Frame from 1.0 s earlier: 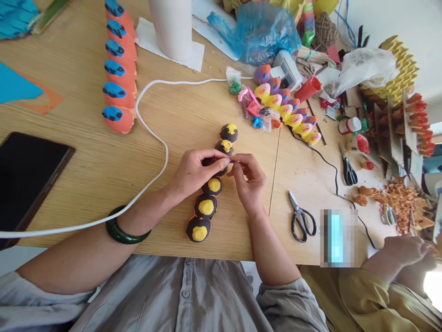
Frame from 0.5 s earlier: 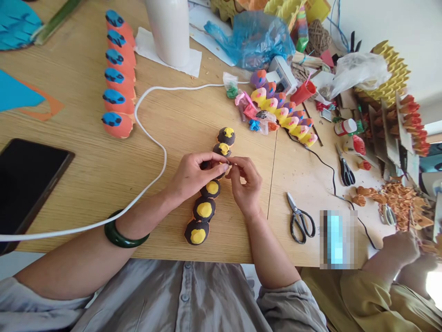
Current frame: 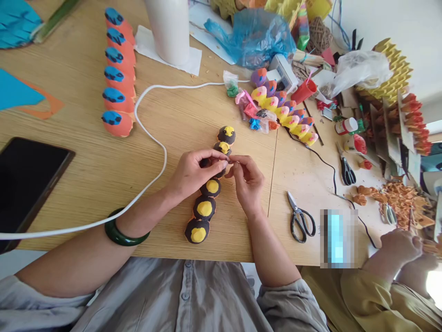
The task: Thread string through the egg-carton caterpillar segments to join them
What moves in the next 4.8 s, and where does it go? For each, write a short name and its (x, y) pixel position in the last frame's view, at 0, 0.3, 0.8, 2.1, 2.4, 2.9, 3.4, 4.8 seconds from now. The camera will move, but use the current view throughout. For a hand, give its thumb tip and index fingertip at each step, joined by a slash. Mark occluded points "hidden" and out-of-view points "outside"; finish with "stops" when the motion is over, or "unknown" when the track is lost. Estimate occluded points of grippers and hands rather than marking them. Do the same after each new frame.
left hand: (228, 161)/(229, 161) (227, 156)/(228, 162) (228, 157)/(226, 165) (228, 157)/(221, 170) (229, 157)/(222, 171) (232, 164)/(230, 166) (230, 158)/(230, 160) (224, 154)/(225, 160)

